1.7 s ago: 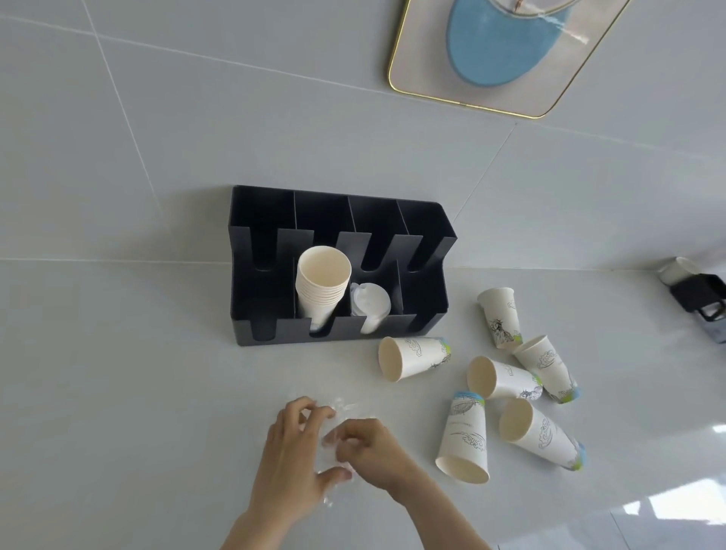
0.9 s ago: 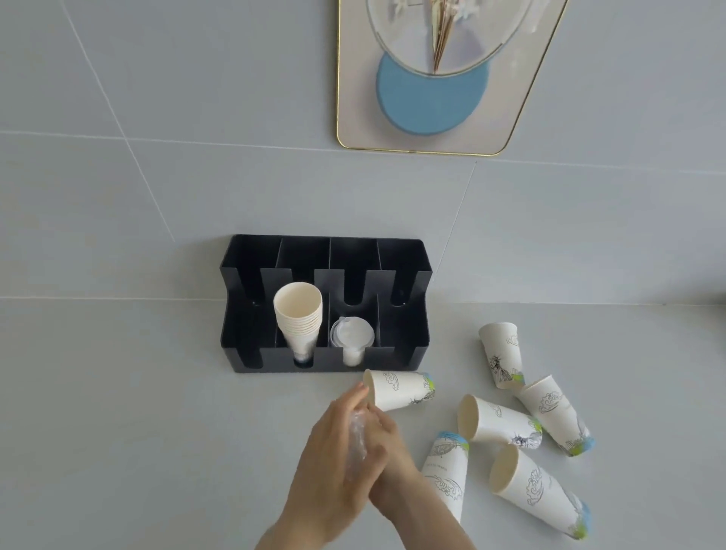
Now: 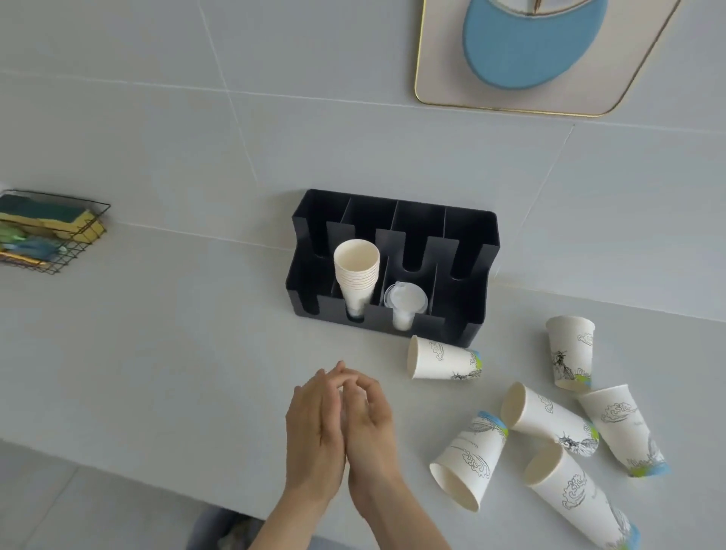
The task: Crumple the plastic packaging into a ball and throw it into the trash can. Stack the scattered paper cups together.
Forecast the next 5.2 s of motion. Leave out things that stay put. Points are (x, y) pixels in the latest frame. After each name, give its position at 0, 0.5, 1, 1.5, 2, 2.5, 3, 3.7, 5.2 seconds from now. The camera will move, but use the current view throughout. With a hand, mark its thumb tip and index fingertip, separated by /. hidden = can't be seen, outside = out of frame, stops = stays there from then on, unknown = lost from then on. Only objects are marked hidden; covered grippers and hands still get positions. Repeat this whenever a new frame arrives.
clear plastic packaging: (227, 477) (133, 529) outside outside outside hidden hidden hidden hidden
printed white paper cup: (470, 460) (470, 460) (470, 460) (470, 460) (470, 460) (470, 460) (470, 460) (475, 455) (448, 445)
printed white paper cup: (581, 499) (581, 499) (581, 499) (581, 499) (581, 499) (581, 499) (581, 499) (584, 511) (456, 433)
left hand: (330, 383)/(359, 376) outside/(123, 504) outside outside outside (100, 509)/(86, 467) (331, 450)/(325, 392) (501, 511)/(451, 449) (476, 479)/(444, 388)
right hand: (345, 385)/(329, 385) (152, 482)/(150, 517) outside outside/(211, 529) outside/(155, 542) (120, 505)/(142, 447) (394, 452)/(419, 409) (533, 495)/(566, 442) (459, 452)/(474, 403)

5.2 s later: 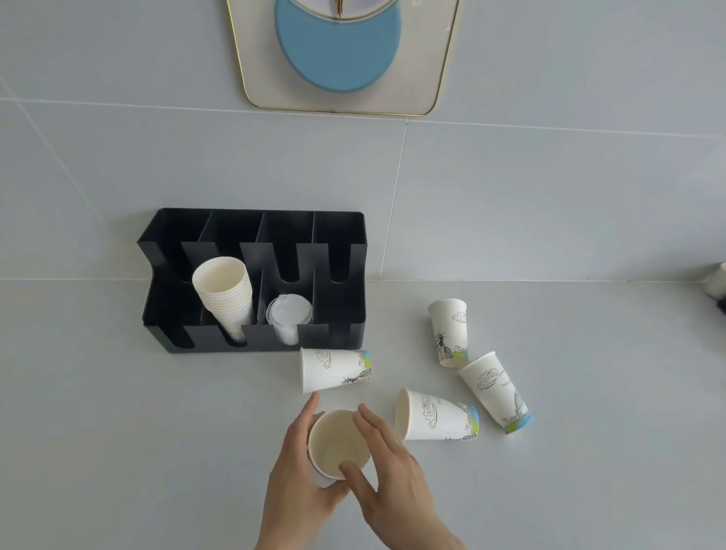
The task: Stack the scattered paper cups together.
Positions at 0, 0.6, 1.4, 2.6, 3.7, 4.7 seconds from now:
printed white paper cup: (437, 417) (438, 434) (342, 436) (341, 439) hidden hidden
printed white paper cup: (496, 392) (496, 392) (496, 392) (454, 392) (344, 437) (291, 424)
left hand: (361, 485)/(320, 399) (360, 487)/(328, 415) (360, 479)/(317, 399) (363, 482)/(331, 407) (359, 479)/(326, 403) (318, 463)/(275, 395)
right hand: (337, 463)/(350, 406) (413, 460)/(397, 398) (331, 471)/(360, 391) (446, 411)/(462, 384) (342, 469)/(358, 394) (334, 405)/(342, 364)

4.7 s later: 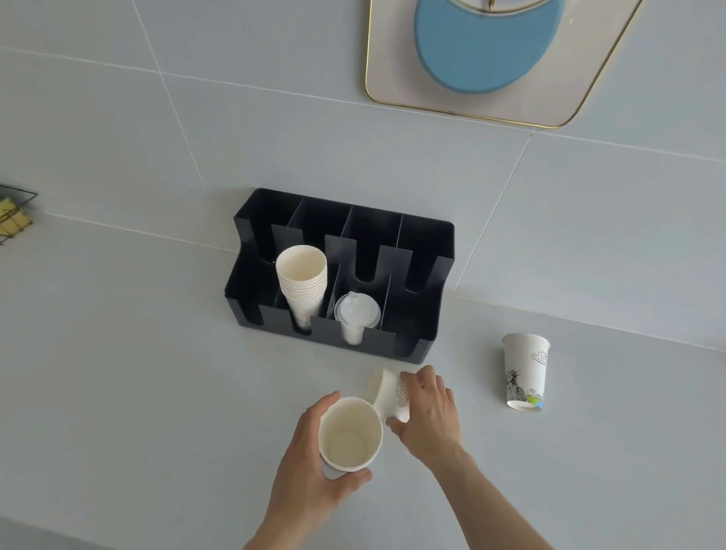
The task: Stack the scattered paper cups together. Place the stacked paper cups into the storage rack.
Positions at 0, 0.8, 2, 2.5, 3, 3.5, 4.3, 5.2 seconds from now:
printed white paper cup: (392, 395) (361, 428) (385, 413) (379, 422) hidden hidden hidden hidden
printed white paper cup: (525, 371) (525, 371) (511, 378) (431, 370) (385, 415) (386, 414) (372, 364) (292, 178)
left hand: (370, 482)/(338, 399) (381, 473)/(345, 391) (402, 464)/(373, 383) (406, 464)/(371, 380) (389, 474)/(356, 391) (360, 394)/(360, 410) (350, 338)/(357, 356) (267, 144)/(274, 169)
right hand: (388, 419)/(403, 378) (356, 454)/(384, 386) (498, 388)/(531, 389) (405, 424)/(427, 368) (404, 463)/(421, 403) (417, 407)/(429, 429) (407, 362)/(397, 370) (317, 158)/(318, 178)

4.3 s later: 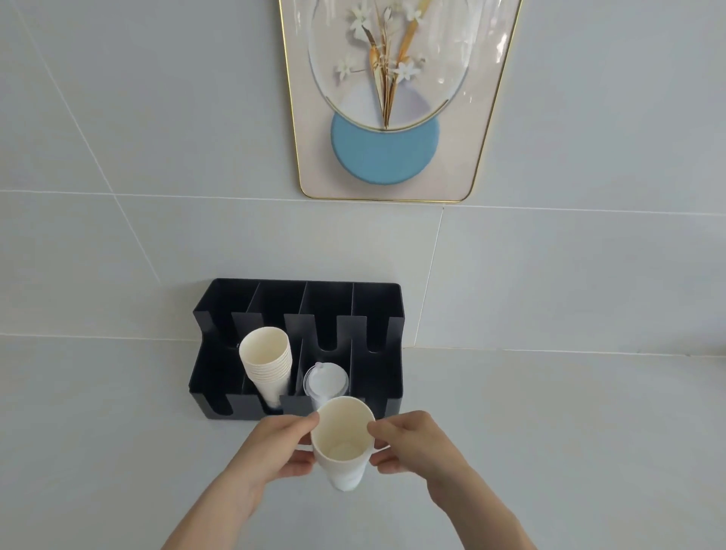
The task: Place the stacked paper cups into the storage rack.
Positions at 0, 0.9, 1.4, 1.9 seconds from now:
printed white paper cup: (343, 438) (246, 276) (259, 332) (260, 332)
left hand: (318, 416)/(327, 432) (220, 252)/(228, 270) (237, 329)/(243, 330) (238, 327)/(238, 327)
right hand: (374, 429)/(367, 439) (266, 258)/(270, 273) (282, 330)/(279, 339) (283, 333)/(279, 339)

